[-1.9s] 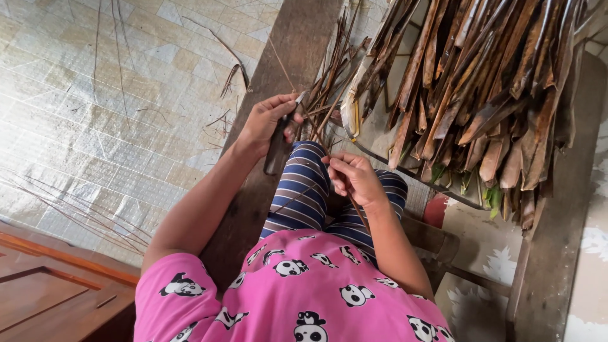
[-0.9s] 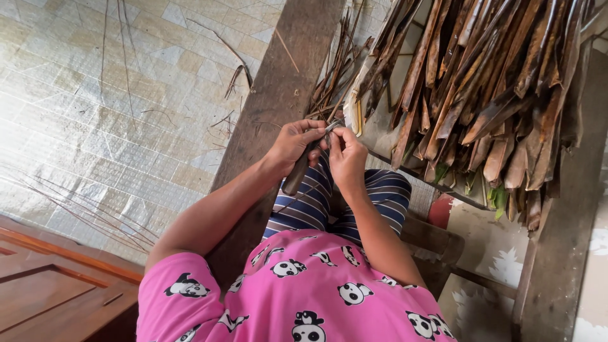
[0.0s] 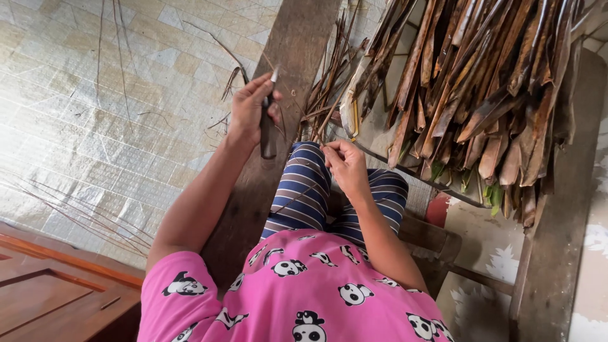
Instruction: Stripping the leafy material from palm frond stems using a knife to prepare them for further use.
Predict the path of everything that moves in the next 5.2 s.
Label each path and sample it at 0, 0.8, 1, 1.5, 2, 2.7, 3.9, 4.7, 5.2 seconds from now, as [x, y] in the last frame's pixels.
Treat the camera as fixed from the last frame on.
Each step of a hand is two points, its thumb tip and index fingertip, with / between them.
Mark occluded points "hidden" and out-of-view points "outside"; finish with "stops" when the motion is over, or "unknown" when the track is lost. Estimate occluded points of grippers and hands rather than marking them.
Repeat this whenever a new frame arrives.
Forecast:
knife with dark wooden handle: [268, 116] [294, 141] [294, 142] [264, 120] [291, 144] [278, 131] [291, 140] [291, 145] [268, 121]
thin palm leaf midrib: [306, 125] [307, 106] [309, 106] [306, 115] [311, 104] [308, 117] [305, 102] [310, 106] [303, 118]
left hand: [270, 82]/[272, 76] [313, 117]/[314, 114] [314, 118]/[316, 116] [273, 87]/[275, 84] [309, 120]/[314, 113] [294, 104]/[297, 101] [307, 115]/[311, 111] [311, 122]/[314, 117] [275, 88]/[277, 82]
right hand: [326, 148]/[322, 149] [320, 121]/[318, 120] [321, 123]/[320, 122] [326, 140]/[325, 139] [322, 126]/[320, 125] [327, 146]/[324, 145] [328, 135]/[327, 131] [322, 132]/[321, 129] [329, 153]/[327, 152]

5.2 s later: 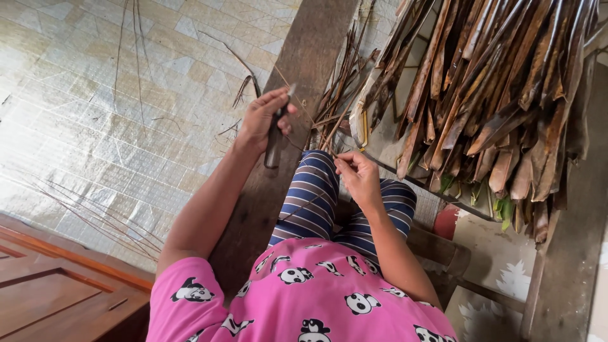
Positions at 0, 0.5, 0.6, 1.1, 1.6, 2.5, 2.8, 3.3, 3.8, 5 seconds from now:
knife with dark wooden handle: [277, 128] [308, 159] [306, 159] [294, 141] [312, 166] [293, 143] [308, 165] [302, 151] [306, 153] [304, 158]
thin palm leaf midrib: [312, 126] [324, 116] [324, 115] [318, 124] [329, 121] [332, 122] [324, 119] stops
left hand: [285, 96]/[287, 91] [329, 137]/[332, 131] [329, 138]/[331, 134] [307, 116]/[311, 113] [334, 145]/[338, 138] [305, 113]/[309, 101] [330, 141]/[335, 136] [319, 127]/[323, 118] [323, 129]/[327, 123] [326, 134]/[328, 131]
right hand: [337, 161]/[335, 160] [338, 142]/[334, 144] [337, 143]/[333, 145] [341, 164]/[337, 162] [340, 150]/[338, 150] [352, 167]/[350, 165] [337, 150]/[334, 146] [342, 159]/[339, 156] [340, 152]/[335, 152] [334, 140]/[331, 138]

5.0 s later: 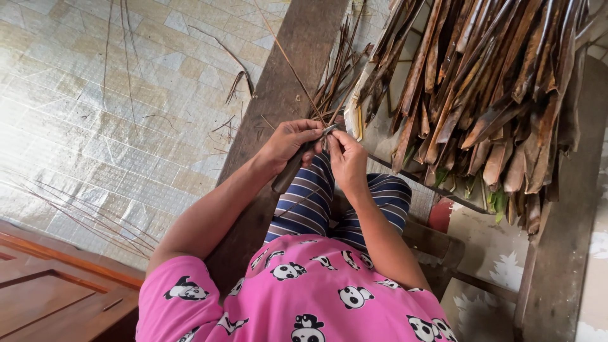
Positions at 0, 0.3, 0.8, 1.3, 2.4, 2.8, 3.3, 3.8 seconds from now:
knife with dark wooden handle: [299, 156] [292, 147] [280, 138] [269, 127] [269, 127] [306, 159] [305, 158] [301, 155]
thin palm leaf midrib: [317, 113] [313, 113] [313, 125] [311, 125] [308, 123] [324, 114] stops
left hand: [321, 131]/[323, 128] [313, 123]/[316, 121] [300, 111]/[303, 108] [281, 94]/[285, 90] [276, 93]/[280, 90] [328, 131]/[327, 123] [328, 131]/[329, 127] [324, 133]/[326, 130]
right hand: [329, 136]/[326, 135] [328, 141]/[320, 141] [333, 158]/[326, 156] [336, 166]/[329, 165] [332, 158]/[324, 159] [334, 136]/[325, 142] [337, 138]/[330, 144] [333, 138]/[327, 151]

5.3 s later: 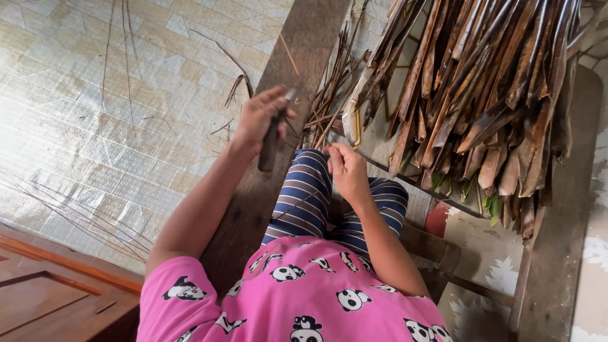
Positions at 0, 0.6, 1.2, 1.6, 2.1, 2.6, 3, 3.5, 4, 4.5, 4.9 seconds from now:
knife with dark wooden handle: [274, 130] [289, 146] [259, 121] [291, 156] [282, 146] [257, 122] [296, 157] [279, 138] [297, 159] [285, 145] [285, 148]
thin palm leaf midrib: [315, 117] [308, 110] [302, 124] [317, 115] [309, 122] [305, 132] [315, 114] [310, 121] [322, 118] [312, 123] [320, 120]
left hand: [282, 99]/[281, 89] [310, 123]/[313, 119] [264, 88]/[267, 84] [315, 134]/[318, 128] [303, 120]/[304, 118] [265, 88]/[268, 84] [318, 132]/[322, 127] [292, 110]/[295, 106] [319, 136]/[324, 129] [303, 118]/[306, 113] [305, 124]/[310, 115]
right hand: [332, 150]/[321, 152] [324, 139]/[320, 136] [326, 163]/[325, 159] [330, 141]/[319, 147] [327, 150]/[318, 159] [332, 169]/[324, 175] [329, 142]/[328, 136] [327, 154]/[328, 147] [332, 144]/[326, 142] [329, 155]/[329, 150] [334, 152]/[321, 153]

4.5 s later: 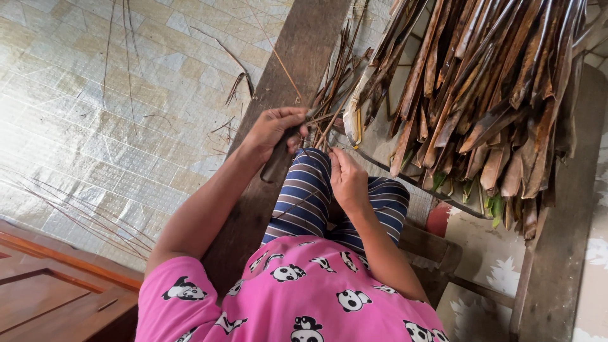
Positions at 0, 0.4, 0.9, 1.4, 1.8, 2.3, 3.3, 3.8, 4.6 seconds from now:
knife with dark wooden handle: [285, 143] [285, 147] [292, 158] [267, 134] [278, 136] [291, 145] [288, 147] [296, 159] [276, 139]
thin palm leaf midrib: [313, 122] [321, 119] [320, 116] [310, 135] [337, 126] [432, 150] [388, 209] [367, 202] [347, 193]
left hand: [303, 116]/[306, 111] [306, 122]/[311, 113] [319, 136]/[323, 133] [282, 100]/[288, 97] [279, 95]/[290, 101] [308, 119]/[315, 123] [308, 122]/[314, 120] [321, 139]/[330, 130] [297, 113]/[300, 92]
right hand: [330, 153]/[329, 149] [335, 151]/[322, 152] [333, 144]/[323, 148] [333, 168]/[324, 173] [351, 158]/[339, 160] [364, 153]/[368, 148] [352, 166]/[346, 159] [342, 154]/[332, 152] [335, 170]/[328, 169]

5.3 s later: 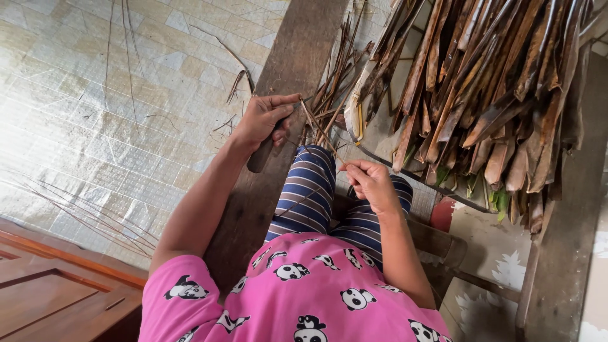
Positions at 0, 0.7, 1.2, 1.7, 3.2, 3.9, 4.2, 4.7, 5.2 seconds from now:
knife with dark wooden handle: [271, 138] [261, 139] [266, 139] [262, 127] [270, 131] [250, 118] [263, 126] [291, 156] [284, 145]
thin palm leaf midrib: [355, 185] [365, 189] [355, 189] [359, 189] [347, 185] [348, 187] [344, 178] [346, 173] [344, 179]
left hand: [292, 108]/[299, 97] [287, 120]/[298, 113] [294, 116]/[295, 110] [282, 99]/[283, 90] [289, 103]/[287, 96] [265, 87]/[264, 81] [275, 95]/[273, 79] [317, 133]/[321, 128] [309, 123]/[311, 118]
right hand: [348, 166]/[340, 167] [355, 175]/[348, 176] [347, 175]/[339, 174] [355, 175]/[348, 175] [334, 169]/[327, 165] [344, 175]/[336, 173] [336, 152]/[327, 150] [332, 147]/[326, 143] [335, 159]/[328, 157]

